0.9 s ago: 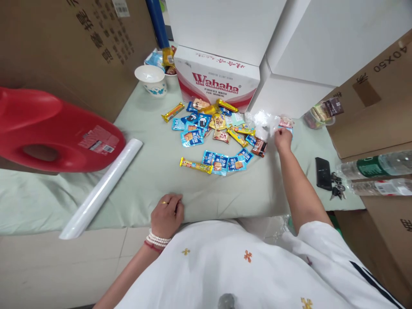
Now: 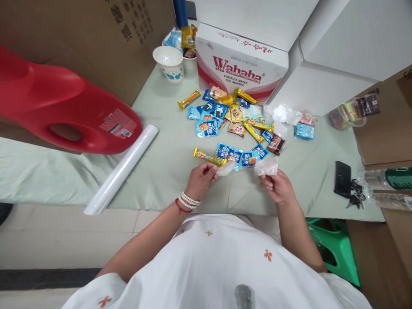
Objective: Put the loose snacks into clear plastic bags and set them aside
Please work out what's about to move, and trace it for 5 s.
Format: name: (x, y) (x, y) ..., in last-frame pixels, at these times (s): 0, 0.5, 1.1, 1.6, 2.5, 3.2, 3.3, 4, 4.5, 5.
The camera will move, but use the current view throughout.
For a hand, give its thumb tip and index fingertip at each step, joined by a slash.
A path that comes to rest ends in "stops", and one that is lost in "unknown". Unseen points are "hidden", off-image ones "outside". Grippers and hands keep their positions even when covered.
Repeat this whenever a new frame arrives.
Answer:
clear plastic bag: (225, 169) (228, 167) (230, 169) (237, 173) (205, 163) (183, 149) (184, 149) (205, 172) (216, 184) (214, 187)
folded clear plastic bags: (266, 167) (260, 137) stops
left hand: (220, 167)/(217, 171) (224, 175)/(221, 171) (209, 172)/(203, 172) (227, 180)/(228, 182) (206, 173)/(207, 171) (183, 159)/(176, 157) (187, 163)/(179, 157) (202, 169)/(199, 169) (208, 172)/(205, 177) (201, 171)/(200, 177)
right hand: (265, 170)/(265, 173) (232, 174)/(231, 168) (244, 174)/(245, 176) (246, 174)/(248, 177) (235, 160)/(234, 147) (217, 164)/(214, 163) (215, 164)/(212, 166) (220, 166)/(225, 168) (224, 177)/(226, 172) (230, 174)/(234, 182)

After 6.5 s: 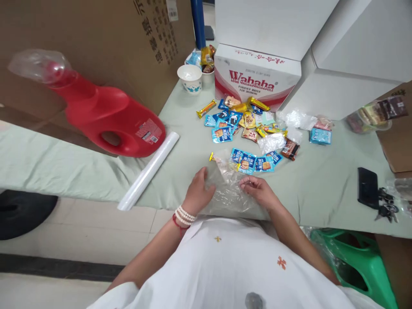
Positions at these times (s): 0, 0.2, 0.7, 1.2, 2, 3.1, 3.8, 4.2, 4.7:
clear plastic bag: (229, 186) (232, 190) (237, 194) (250, 193) (259, 197) stops
bunch of blue snack packets: (248, 161) (248, 161) (248, 161) (248, 161) (249, 162) (241, 157) (267, 159) (265, 161) (262, 162)
left hand: (212, 185)/(208, 169) (219, 177)/(217, 182) (211, 178)/(216, 182) (220, 195)/(230, 197) (226, 199)/(236, 182) (233, 207)/(236, 183) (234, 206)/(235, 182) (234, 206)/(235, 182) (235, 206)/(233, 179)
right hand: (240, 185)/(240, 184) (248, 191)/(245, 190) (251, 175)/(250, 179) (265, 178)/(264, 182) (260, 164)/(259, 157) (243, 160)/(245, 149) (276, 156)/(277, 154) (266, 162)/(271, 161) (261, 167)/(265, 158)

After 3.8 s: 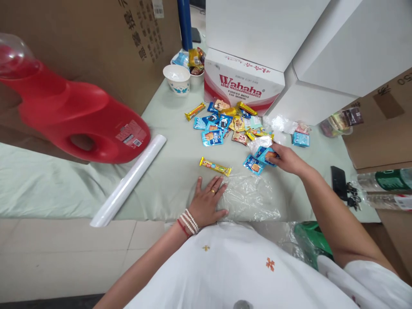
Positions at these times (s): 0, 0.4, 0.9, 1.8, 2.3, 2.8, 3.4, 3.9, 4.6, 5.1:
clear plastic bag: (250, 197) (250, 197) (250, 197) (250, 197) (250, 197) (252, 196) (254, 196) (251, 189) (247, 191) (250, 187)
bunch of blue snack packets: (258, 161) (255, 164) (253, 165) (262, 176) (240, 194) (242, 196) (242, 196) (242, 196) (242, 196) (241, 188)
blue snack packet: (267, 155) (259, 160) (256, 160) (261, 163) (263, 160) stops
left hand: (227, 210)/(228, 185) (227, 210)/(227, 185) (229, 210)/(225, 182) (227, 208)/(223, 177) (220, 212)/(223, 184) (204, 217)/(224, 208) (219, 205)/(223, 200) (219, 183)/(217, 185) (222, 181)/(220, 174) (233, 185)/(231, 186)
right hand: (266, 158)/(267, 157) (257, 164)/(260, 163) (252, 169)/(255, 160) (263, 176)/(263, 174) (240, 198)/(242, 194) (259, 207)/(252, 194) (272, 213)/(265, 213) (271, 188)/(268, 189) (243, 177)/(240, 178) (239, 204)/(230, 198)

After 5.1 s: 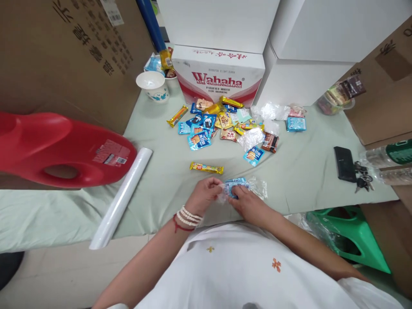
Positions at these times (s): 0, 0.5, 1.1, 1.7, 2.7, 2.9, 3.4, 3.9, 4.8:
clear plastic bag: (241, 188) (246, 189) (231, 183) (233, 182) (300, 136) stops
clear plastic bag: hidden hidden hidden hidden hidden hidden (228, 144) (230, 147) (240, 183)
bunch of blue snack packets: (237, 187) (241, 189) (231, 183) (232, 183) (300, 137) stops
left hand: (224, 188)/(223, 188) (235, 193)/(240, 189) (230, 189)/(227, 179) (234, 188)/(235, 182) (181, 206)/(175, 204) (180, 208)/(175, 206) (193, 205)/(193, 204) (197, 206)/(196, 205) (240, 186)/(234, 187)
right hand: (236, 204)/(225, 200) (258, 186)/(261, 180) (235, 189)/(231, 191) (239, 183)/(236, 174) (307, 127)/(306, 126) (271, 133)/(270, 133) (257, 145)/(258, 148) (235, 152)/(234, 153) (252, 184)/(251, 187)

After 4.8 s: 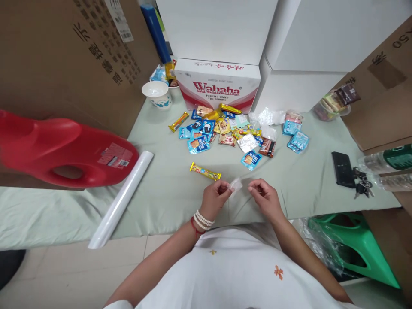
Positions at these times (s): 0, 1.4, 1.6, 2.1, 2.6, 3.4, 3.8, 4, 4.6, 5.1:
clear plastic bag: (236, 185) (215, 179) (214, 179) (216, 182) (220, 185) (221, 190) (213, 196) (213, 196) (212, 189) (211, 193)
left hand: (235, 188)/(230, 190) (201, 175)/(198, 178) (193, 172)/(190, 176) (192, 167)/(189, 171) (191, 176)/(182, 177) (222, 193)/(218, 196) (202, 194)/(197, 186) (212, 195)/(205, 180) (219, 187)/(211, 173) (199, 173)/(203, 183)
right hand: (247, 187)/(246, 189) (229, 185)/(230, 184) (238, 186)/(239, 186) (235, 192)/(236, 193) (237, 194)/(239, 197) (225, 185)/(228, 189) (229, 187)/(232, 193) (227, 189)/(230, 195) (216, 192)/(221, 194) (230, 176)/(226, 180)

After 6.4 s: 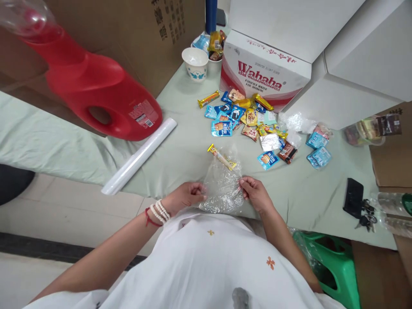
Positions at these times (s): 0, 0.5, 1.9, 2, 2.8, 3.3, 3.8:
clear plastic bag: (222, 185) (222, 187) (241, 189) (242, 189) (240, 180) (244, 180) (250, 177)
left hand: (208, 198)/(204, 193) (221, 155)/(218, 153) (243, 166)/(235, 166) (244, 167)/(235, 166) (241, 168)/(238, 169) (239, 168)/(239, 170) (243, 169)/(242, 172)
right hand: (239, 180)/(240, 185) (239, 189)/(239, 189) (249, 174)/(240, 166) (248, 175)/(240, 167) (248, 175)/(242, 167) (246, 178)/(244, 172) (246, 170)/(243, 172)

